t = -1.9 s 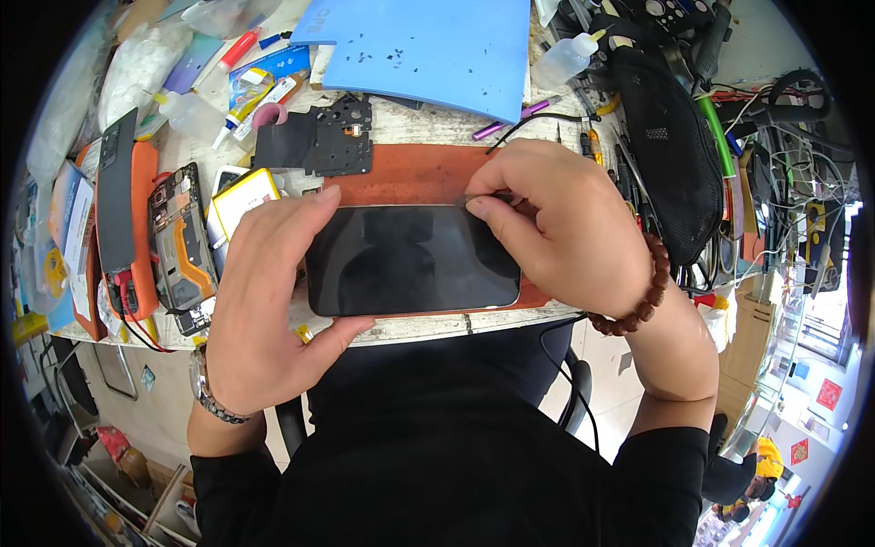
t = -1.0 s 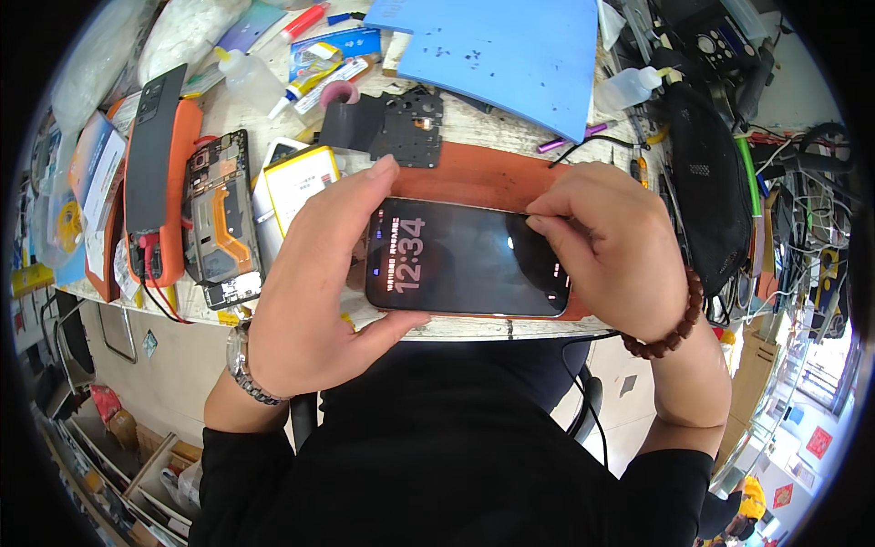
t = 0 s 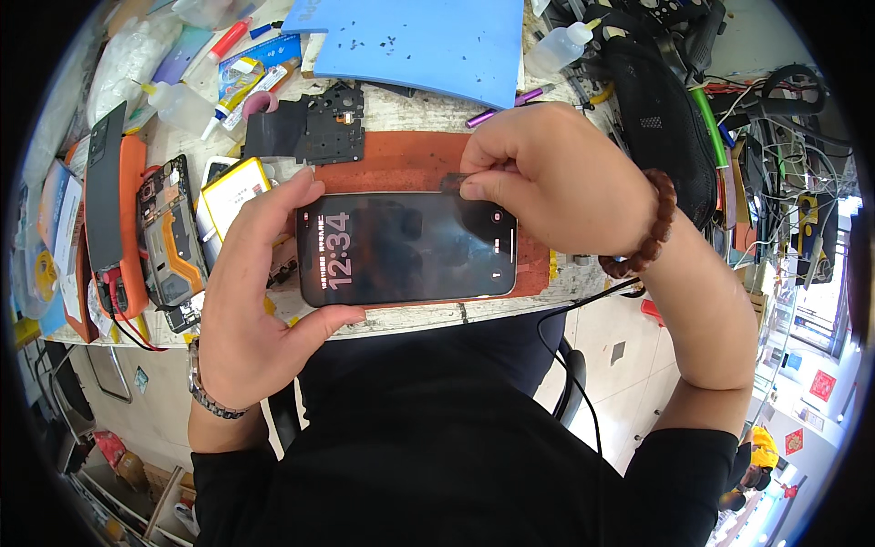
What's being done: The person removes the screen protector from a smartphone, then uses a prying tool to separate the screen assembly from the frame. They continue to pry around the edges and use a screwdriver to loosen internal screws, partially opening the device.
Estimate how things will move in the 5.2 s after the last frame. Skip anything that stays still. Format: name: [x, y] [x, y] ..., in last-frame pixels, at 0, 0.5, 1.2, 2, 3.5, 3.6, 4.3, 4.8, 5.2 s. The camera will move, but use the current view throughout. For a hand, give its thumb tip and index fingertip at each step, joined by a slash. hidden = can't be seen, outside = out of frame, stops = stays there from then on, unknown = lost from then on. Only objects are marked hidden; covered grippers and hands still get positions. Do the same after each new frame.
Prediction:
clear squeeze bottle with yellow nozzle: [561, 46] [561, 46] [631, 80] [555, 240] [561, 51] stops
left hand: [363, 318]/[308, 170] [364, 320]/[311, 178] [352, 301]/[305, 183] [364, 300]/[296, 199] [367, 299]/[296, 191] [369, 299]/[297, 191] [371, 304]/[302, 198] stops
right hand: [476, 189]/[487, 180] [473, 195]/[477, 180] [609, 87]/[617, 37] [555, 267]/[546, 200] [490, 201]/[489, 177] [487, 199]/[487, 181] [477, 185]/[495, 188] [486, 187]/[494, 181] [478, 192]/[471, 185]

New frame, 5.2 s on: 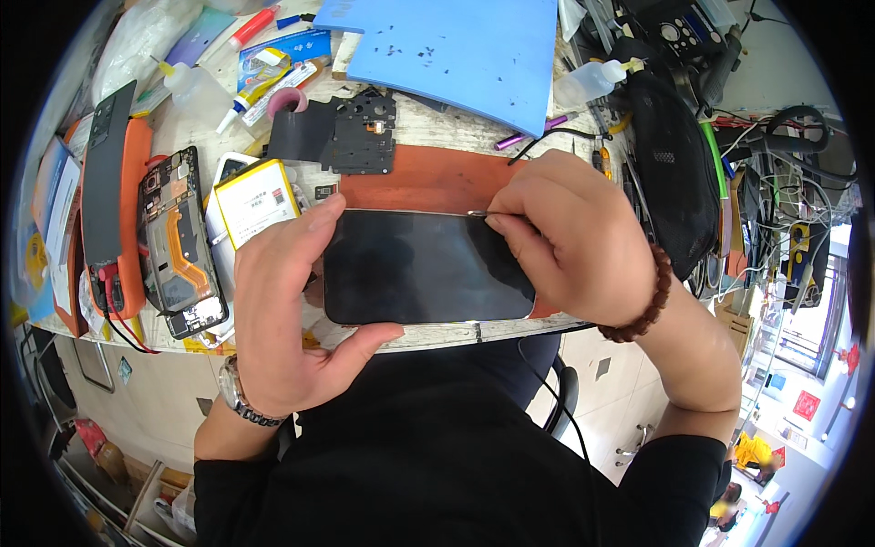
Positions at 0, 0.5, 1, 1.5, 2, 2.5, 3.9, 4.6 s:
black smartphone with silver frame: [429, 267] [426, 266] [429, 265] [423, 265] [425, 266] [427, 264] [416, 274] [419, 287]
thin metal prying blade: [481, 213] [452, 205] [450, 201] [445, 207] [414, 195] [462, 210] [655, 310] hidden
left hand: [390, 326]/[331, 211] [390, 326]/[337, 216] [388, 326]/[339, 217] [390, 325]/[340, 215] [391, 327]/[340, 217] [389, 323]/[338, 210] [392, 304]/[384, 251] [463, 302]/[400, 270]
right hand: [505, 216]/[501, 210] [477, 211]/[480, 202] [469, 204]/[483, 205] [471, 209]/[470, 206] [436, 199]/[444, 194] [493, 209]/[493, 206] [643, 322]/[639, 316] [539, 438]/[552, 440]

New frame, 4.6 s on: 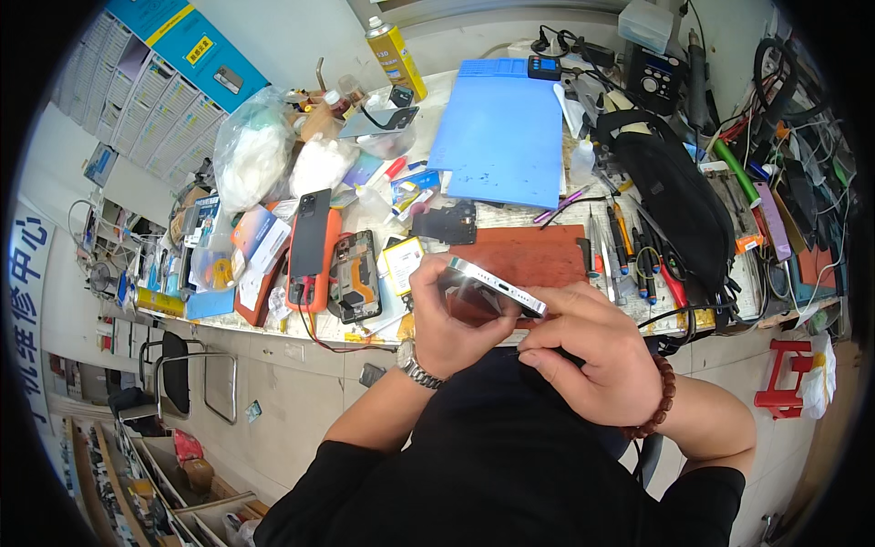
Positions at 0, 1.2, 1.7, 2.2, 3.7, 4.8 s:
black smartphone with silver frame: [484, 294] [497, 293] [516, 294] stops
thin metal prying blade: hidden [505, 254] [490, 256] [488, 258] [483, 259] hidden
left hand: [511, 304]/[459, 265] [495, 314]/[506, 282] [529, 326]/[556, 336] [490, 346]/[460, 311] [495, 342]/[462, 303] [495, 341]/[459, 279]
right hand: [533, 359]/[530, 346] [515, 256]/[523, 257] [506, 257]/[512, 258] [509, 261]/[511, 257] [510, 263]/[507, 258] [518, 269]/[509, 261]

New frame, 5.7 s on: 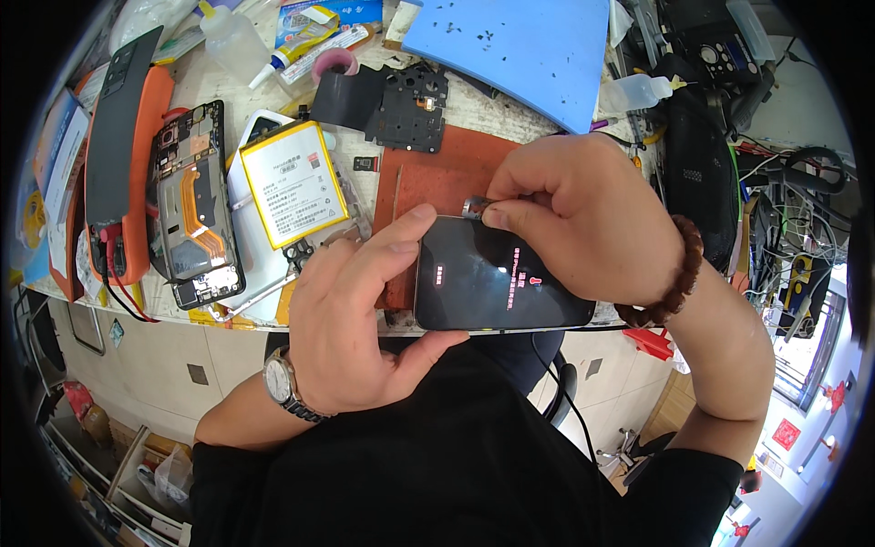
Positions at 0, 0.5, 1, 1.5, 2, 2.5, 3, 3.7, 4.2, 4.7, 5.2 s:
thin metal prying blade: [477, 209] [475, 207] [498, 216] [498, 216] [498, 216] [498, 216] [498, 216] [482, 210] [505, 214] [517, 215] [507, 204]
clear squeeze bottle with yellow nozzle: [637, 93] [637, 93] [634, 86] [626, 259] [581, 273] [608, 276] [629, 84] [641, 103] stops
left hand: [438, 332]/[408, 231] [448, 329]/[407, 257] [448, 321]/[406, 239] [458, 328]/[404, 230] [458, 327]/[403, 235] [456, 326]/[400, 245] [447, 317]/[403, 243] [453, 321]/[417, 208] [438, 315]/[408, 243] [443, 319]/[408, 238] [464, 334]/[403, 212]
right hand: [499, 212]/[513, 214] [496, 208]/[511, 210] [620, 106]/[654, 90] [615, 277]/[631, 211] [582, 293]/[574, 230] [595, 292]/[604, 236] [625, 96]/[644, 74] [498, 218]/[501, 208] [531, 219]/[539, 218] [544, 221]/[548, 214] [535, 219]/[541, 210]

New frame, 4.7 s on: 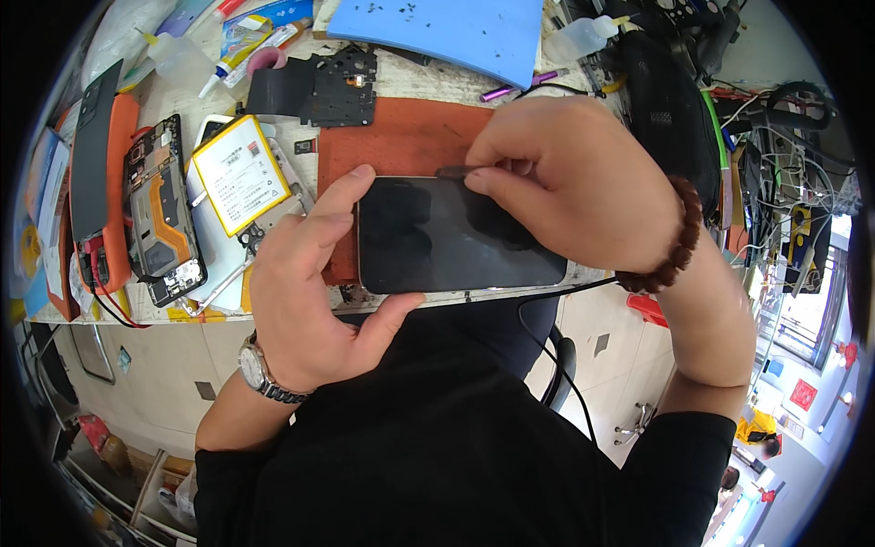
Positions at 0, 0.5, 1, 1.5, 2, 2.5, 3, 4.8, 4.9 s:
black smartphone with silver frame: [461, 235] [468, 237] [464, 235] [464, 235] [464, 236] [460, 232] [463, 230] [432, 231] [431, 229]
thin metal prying blade: [455, 171] [447, 164] [491, 173] [496, 169] [490, 166] [469, 173] [456, 163] [422, 150] [425, 148]
left hand: [404, 293]/[345, 208] [421, 304]/[333, 182] [408, 289]/[350, 201] [409, 290]/[346, 197] [410, 290]/[347, 206] [411, 293]/[354, 214] [412, 292]/[356, 212] [409, 292]/[337, 232] [407, 291]/[337, 230]
right hand: [491, 176]/[495, 168] [484, 177]/[491, 167] [522, 174]/[526, 167] [521, 177]/[531, 172] [514, 169]/[525, 165] [495, 173]/[491, 169] [478, 169]/[488, 167] [443, 160]/[446, 160] [445, 158]/[447, 158]

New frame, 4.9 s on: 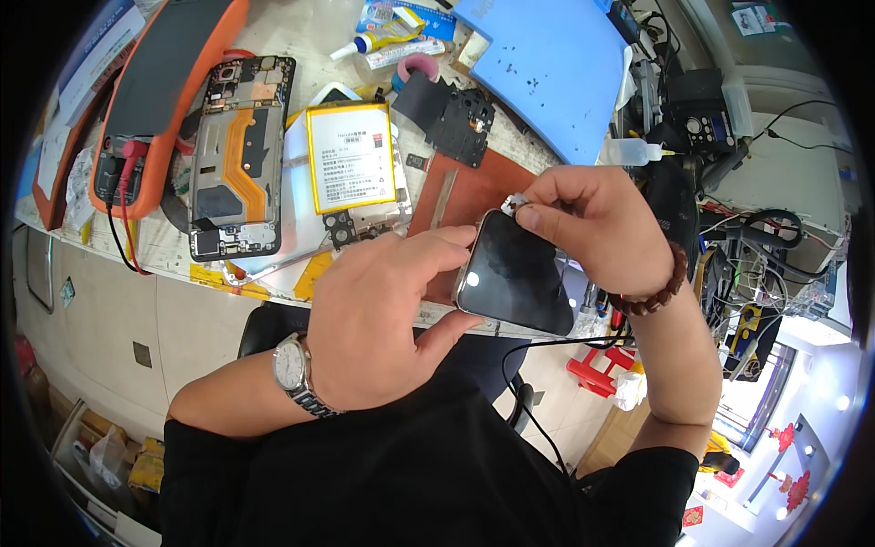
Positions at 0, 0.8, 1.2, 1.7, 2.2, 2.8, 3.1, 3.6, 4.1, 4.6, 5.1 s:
black smartphone with silver frame: [518, 273] [593, 284] [577, 330] [573, 352] [608, 343] [620, 344] [622, 346] [630, 336] [632, 324] [650, 311] [653, 316]
thin metal prying blade: [514, 205] hidden hidden hidden [606, 379] [608, 386] [600, 386] [598, 373] [599, 299] [644, 342] [652, 376]
left hand: [464, 316]/[458, 252] [498, 298]/[535, 288] [500, 340]/[541, 321] [516, 369]/[549, 332] [570, 377]/[663, 300] [574, 379]/[675, 322] [577, 380]/[677, 334] [585, 368]/[680, 327] [562, 346]/[696, 310] [590, 333]/[715, 273] [615, 331]/[715, 277]
right hand: [521, 217]/[518, 216] [629, 285]/[646, 275] [611, 344]/[630, 343] [597, 374]/[618, 372] [591, 385]/[619, 387] [593, 390]/[619, 397] [586, 391]/[613, 399] [583, 383]/[607, 385] [571, 284]/[593, 258] [625, 318]/[648, 296] [639, 354]/[669, 323]

